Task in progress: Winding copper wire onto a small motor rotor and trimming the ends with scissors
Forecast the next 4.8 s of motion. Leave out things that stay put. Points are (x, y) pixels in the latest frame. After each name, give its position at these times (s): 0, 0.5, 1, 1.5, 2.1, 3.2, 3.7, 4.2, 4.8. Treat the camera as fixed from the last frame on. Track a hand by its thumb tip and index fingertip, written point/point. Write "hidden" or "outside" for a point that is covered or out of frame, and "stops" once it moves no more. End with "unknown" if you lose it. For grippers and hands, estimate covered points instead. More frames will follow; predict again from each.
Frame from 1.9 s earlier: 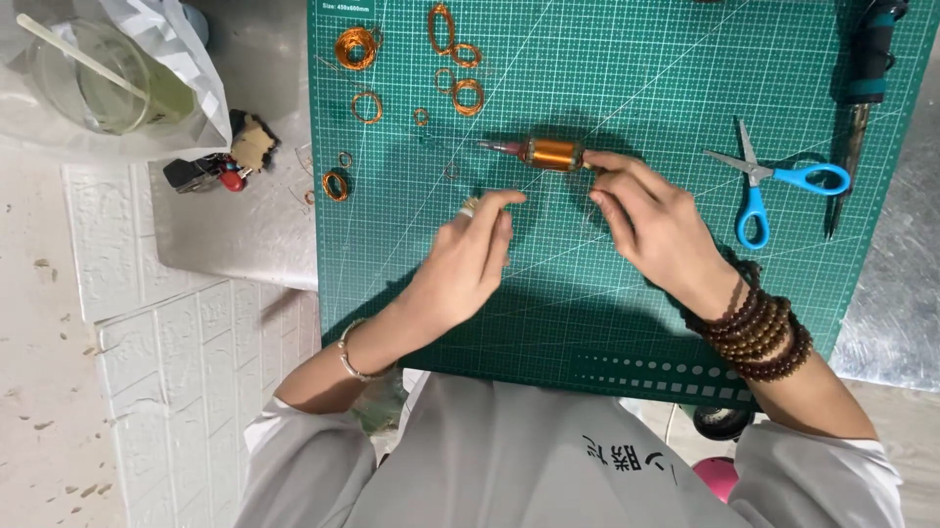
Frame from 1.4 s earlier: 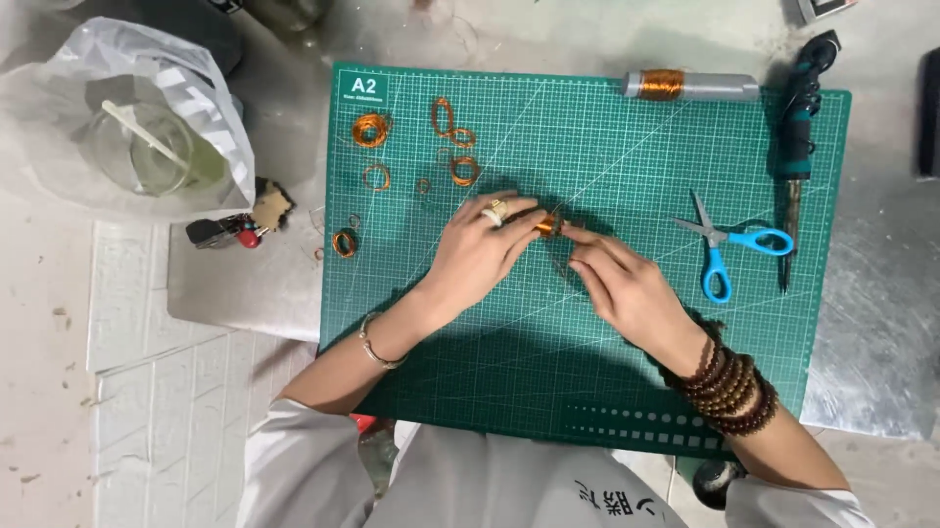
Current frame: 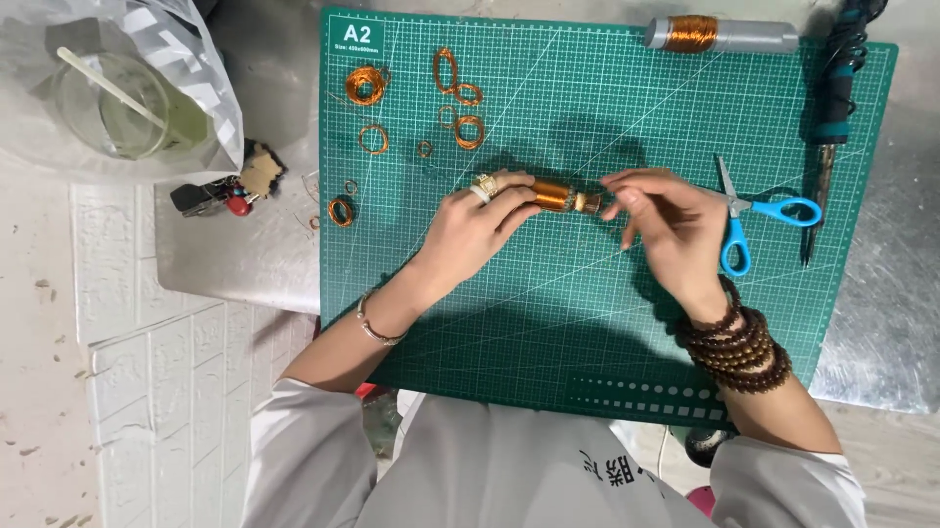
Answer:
copper-wound motor rotor: (549, 195) (554, 195) (558, 200) (575, 227) (582, 226) (578, 216) (574, 216) (571, 222) (569, 228)
thin copper wire strand: hidden hidden hidden (630, 227) (674, 257) hidden hidden hidden hidden
left hand: (536, 208)/(533, 203) (533, 211)/(531, 204) (543, 216)/(554, 187) (555, 238)/(580, 215) (568, 245)/(581, 214) (619, 393)/(663, 350) (548, 231)/(556, 198) (552, 233)/(565, 217) (555, 232)/(564, 220)
right hand: (625, 189)/(610, 188) (707, 114)/(702, 117) (769, 219)/(751, 222) (649, 240)/(645, 224) (706, 271)/(698, 264) unknown

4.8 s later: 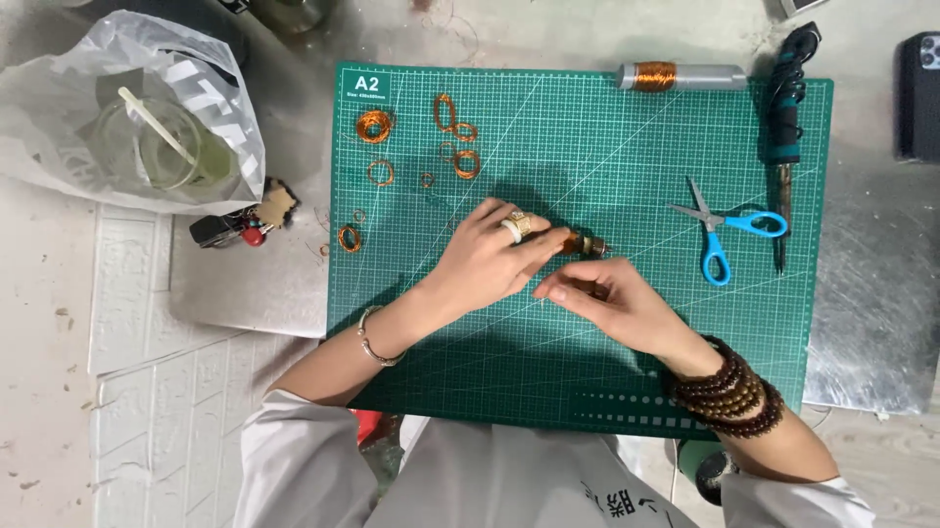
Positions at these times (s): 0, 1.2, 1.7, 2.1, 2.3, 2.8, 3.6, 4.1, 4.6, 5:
left hand: (552, 247)/(559, 237) (555, 262)/(562, 254) (557, 250)/(568, 241) (555, 254)/(561, 251) (549, 249)/(556, 243) (545, 255)/(549, 231) (549, 268)/(561, 227) (549, 257)/(555, 224) stops
right hand: (555, 292)/(541, 303) (560, 277)/(564, 244) (571, 286)/(561, 285) (585, 262)/(572, 233) (575, 287)/(567, 303) (594, 233)/(603, 235) (594, 270)/(610, 279) (584, 253)/(604, 272) (595, 236)/(611, 265) (605, 230)/(617, 258)

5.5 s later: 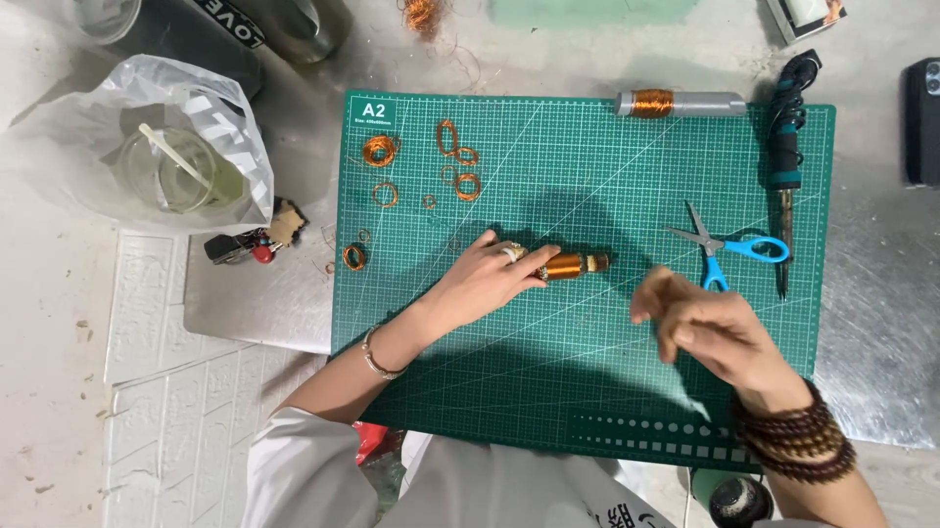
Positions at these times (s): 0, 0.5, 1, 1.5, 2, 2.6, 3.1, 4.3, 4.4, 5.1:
thin copper wire strand: hidden (703, 302) (726, 318) (690, 345) (690, 306) (772, 301) (790, 306) (739, 272) (777, 240) (702, 300)
left hand: (538, 286)/(553, 251) (537, 287)/(554, 249) (543, 288)/(550, 243) (637, 327)/(644, 321) (585, 313)/(581, 305) (555, 299)/(555, 296) (559, 315)/(555, 305) (642, 307)/(610, 303) (626, 308)/(580, 305) (601, 236)/(608, 239)
right hand: (672, 334)/(662, 359) (766, 325)/(742, 315) (811, 340)/(795, 339) (726, 331)/(726, 318) (757, 314)/(763, 303) (870, 293)/(875, 311) (875, 307)/(884, 299) (829, 254)/(824, 261) (827, 250)/(823, 257) (739, 259)/(735, 273)

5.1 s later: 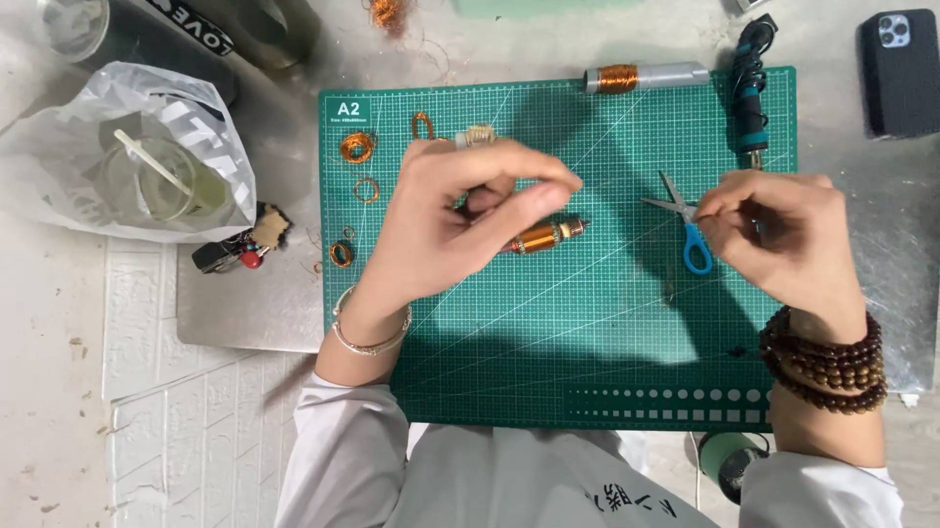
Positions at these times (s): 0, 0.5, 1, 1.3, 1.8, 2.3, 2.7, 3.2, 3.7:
thin copper wire strand: (668, 249) (647, 202) (632, 203) (629, 172) (621, 167) (613, 174) (652, 154) (658, 215) hidden
left hand: (557, 186)/(566, 191) (599, 230)/(573, 173) (624, 209)/(605, 172) (614, 185)/(613, 169) (600, 180)/(613, 163) (596, 192)/(603, 184) (560, 204)/(574, 202) (476, 324)/(491, 306) (371, 448)/(389, 431)
right hand: (706, 213)/(703, 227) (659, 214)/(657, 217) (635, 206)/(640, 209) (631, 176)/(644, 172) (619, 170)/(632, 156) (636, 161)/(637, 164) (734, 111)/(737, 116) (825, 114)/(817, 116) (866, 140)/(859, 139)

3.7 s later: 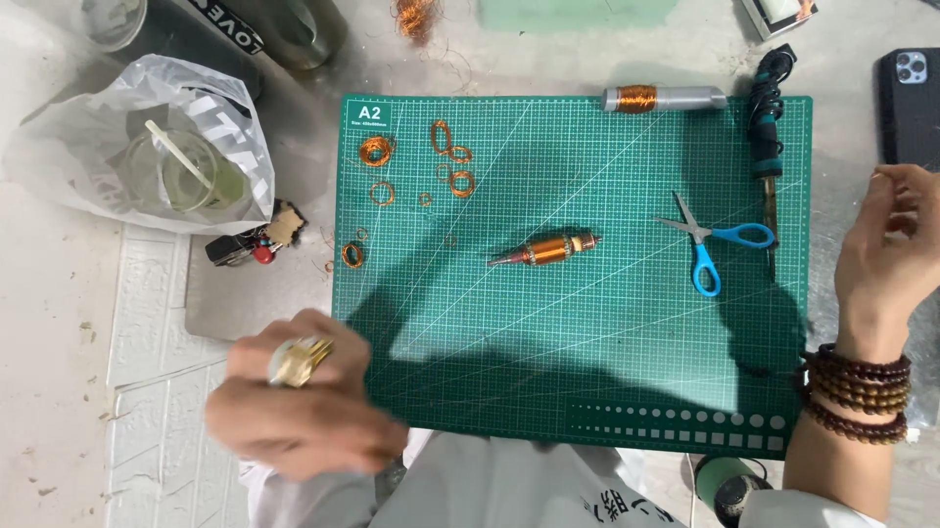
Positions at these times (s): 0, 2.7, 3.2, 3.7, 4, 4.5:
thin copper wire strand: hidden hidden hidden (625, 291) (609, 303) (584, 327)
left hand: (387, 452)/(403, 436) (376, 301)/(352, 333) (404, 270)/(413, 266) (611, 294)/(598, 293) (588, 309)/(584, 307) (571, 330)/(568, 317)

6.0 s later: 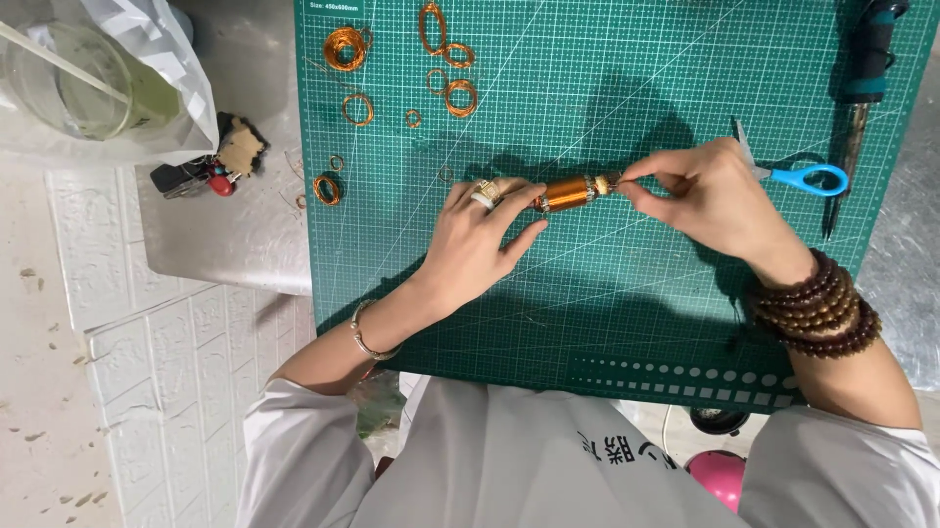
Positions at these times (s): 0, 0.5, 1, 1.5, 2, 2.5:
thin copper wire strand: (615, 182) (598, 180) hidden hidden hidden (650, 165)
left hand: (541, 222)/(540, 187) (548, 221)/(546, 189) (534, 206)/(537, 197) (530, 207)/(530, 204) (534, 208)/(536, 209) (498, 218)/(495, 215)
right hand: (623, 193)/(620, 180) (611, 187)/(595, 188) (609, 190)/(595, 192) (616, 188)/(607, 185) (611, 199)/(605, 184) (671, 176)/(666, 159)

